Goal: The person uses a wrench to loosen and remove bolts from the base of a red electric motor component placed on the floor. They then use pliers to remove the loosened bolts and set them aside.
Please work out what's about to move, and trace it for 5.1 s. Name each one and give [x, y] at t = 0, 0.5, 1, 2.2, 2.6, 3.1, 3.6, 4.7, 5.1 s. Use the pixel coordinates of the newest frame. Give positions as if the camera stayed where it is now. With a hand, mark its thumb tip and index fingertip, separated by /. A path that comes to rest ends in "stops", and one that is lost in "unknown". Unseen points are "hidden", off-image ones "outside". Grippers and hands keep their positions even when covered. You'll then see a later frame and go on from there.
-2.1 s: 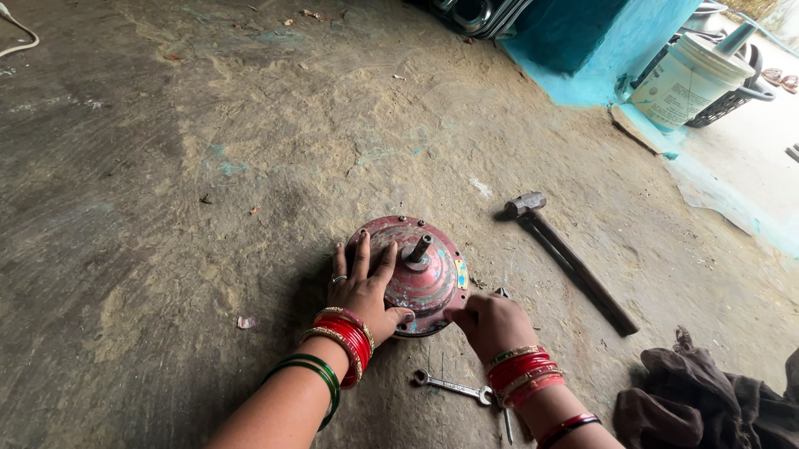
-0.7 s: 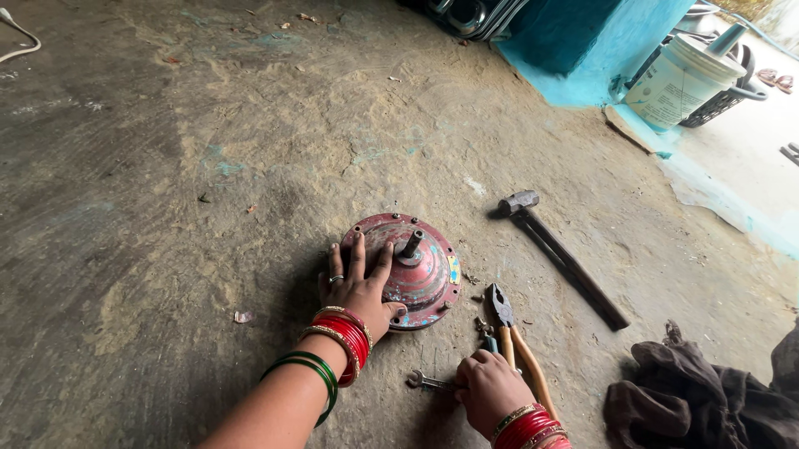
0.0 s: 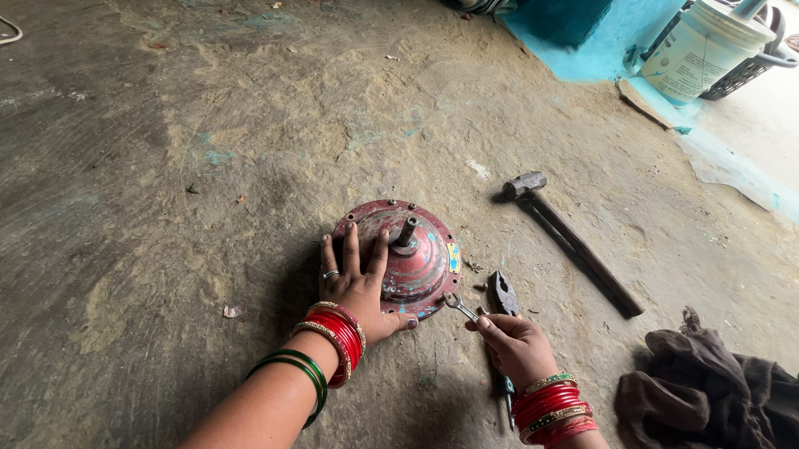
small steel open-ended wrench: [477, 319] [472, 321] [470, 325] [463, 336] [469, 327] [448, 328] [458, 334] [467, 328] [456, 329]
right hand: [483, 321]/[470, 329] [473, 318]/[465, 341] [472, 322]/[468, 349] [466, 331]/[459, 348] [468, 320]/[466, 344] [447, 317]/[434, 340] [456, 327]/[443, 330] [460, 323]/[455, 333] [455, 317]/[443, 329]

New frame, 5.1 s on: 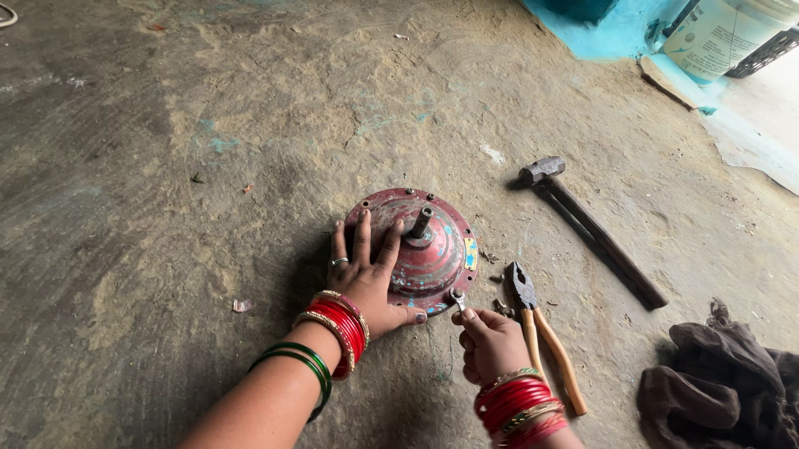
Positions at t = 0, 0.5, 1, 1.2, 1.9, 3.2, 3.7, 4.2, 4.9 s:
small steel open-ended wrench: [469, 323] [445, 318] [454, 337] [491, 322] [489, 315] [488, 319] [467, 323] [436, 324] [497, 321]
right hand: [468, 310]/[456, 322] [446, 302]/[443, 306] [451, 321]/[440, 326] [485, 317]/[478, 310] [477, 323]/[476, 306] [474, 321]/[475, 309] [462, 314]/[469, 312] [436, 320]/[437, 324] [482, 327]/[480, 307]

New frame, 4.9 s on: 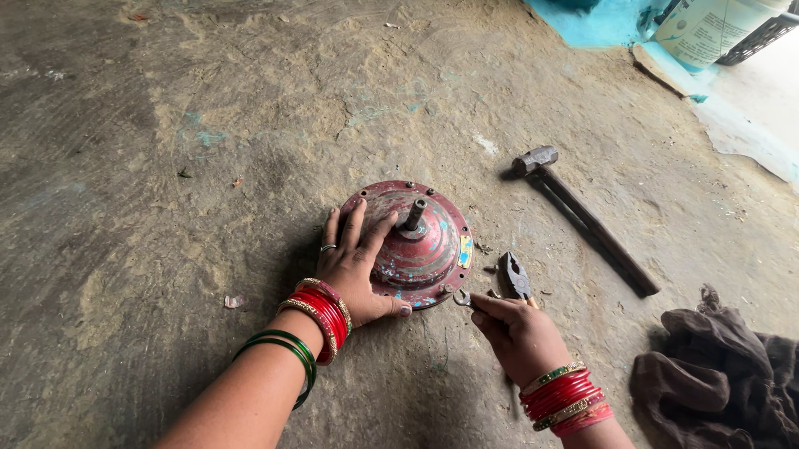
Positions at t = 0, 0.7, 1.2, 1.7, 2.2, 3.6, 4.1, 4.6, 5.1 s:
small steel open-ended wrench: [489, 312] [465, 319] [423, 312] [486, 309] [476, 311] [463, 358] stops
right hand: [475, 318]/[472, 298] [450, 305]/[445, 306] [429, 296]/[414, 294] [467, 313]/[463, 287] [453, 303]/[460, 296] [456, 296]/[456, 277] [442, 296]/[447, 281] [443, 294]/[445, 277] [440, 290]/[453, 289]

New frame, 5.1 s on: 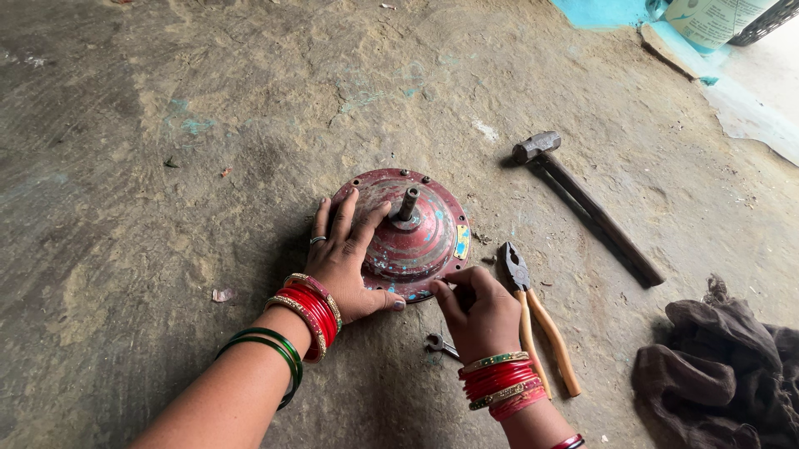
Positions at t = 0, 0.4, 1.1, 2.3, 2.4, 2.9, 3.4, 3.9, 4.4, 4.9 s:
small steel open-ended wrench: [459, 355] [459, 355] [459, 355] [459, 355] [459, 355] [459, 355] [464, 358] [463, 361] [486, 339] [479, 319]
right hand: [437, 286]/[450, 285] [436, 287]/[453, 287] [439, 287]/[451, 284] [444, 296]/[449, 284] [446, 297]/[453, 286] [457, 304]/[460, 299] [464, 374]/[476, 363] [458, 373]/[470, 362] [482, 343]/[462, 319] [489, 310]/[475, 303]

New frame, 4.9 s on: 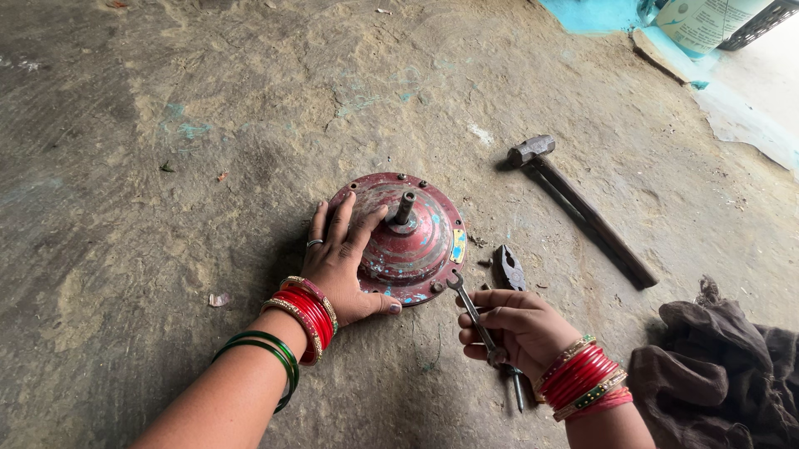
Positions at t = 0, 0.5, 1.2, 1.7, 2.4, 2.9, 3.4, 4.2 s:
small steel open-ended wrench: [476, 318] [478, 327] [467, 315] [432, 325] [480, 323] [475, 304] [443, 327] [474, 332]
right hand: [486, 309]/[472, 302] [472, 314]/[462, 315] [460, 306]/[455, 326] [427, 309]/[423, 321] [468, 307]/[459, 329] [461, 302]/[466, 321] [436, 304]/[428, 329] [467, 311]/[449, 311]

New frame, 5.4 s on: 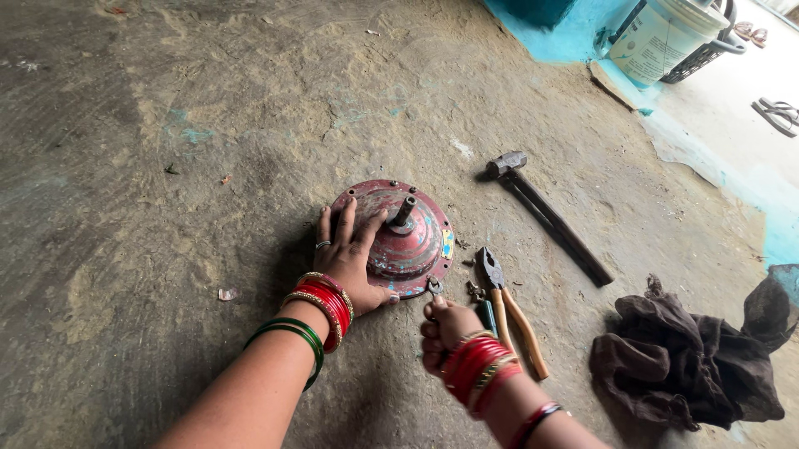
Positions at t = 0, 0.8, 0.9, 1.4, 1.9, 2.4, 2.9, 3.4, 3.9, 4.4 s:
small steel open-ended wrench: [442, 314] [478, 294] [478, 289] [473, 285] [467, 283] [469, 284] [471, 282] [467, 288] [457, 303] [439, 298]
right hand: [436, 298]/[433, 315] [464, 291]/[462, 301] [465, 288]/[465, 293] [465, 294]/[468, 302] [469, 288]/[472, 294] [469, 286]/[476, 294] [470, 286]/[477, 292] [462, 288]/[477, 308] [454, 291]/[457, 308] [433, 290]/[433, 317]

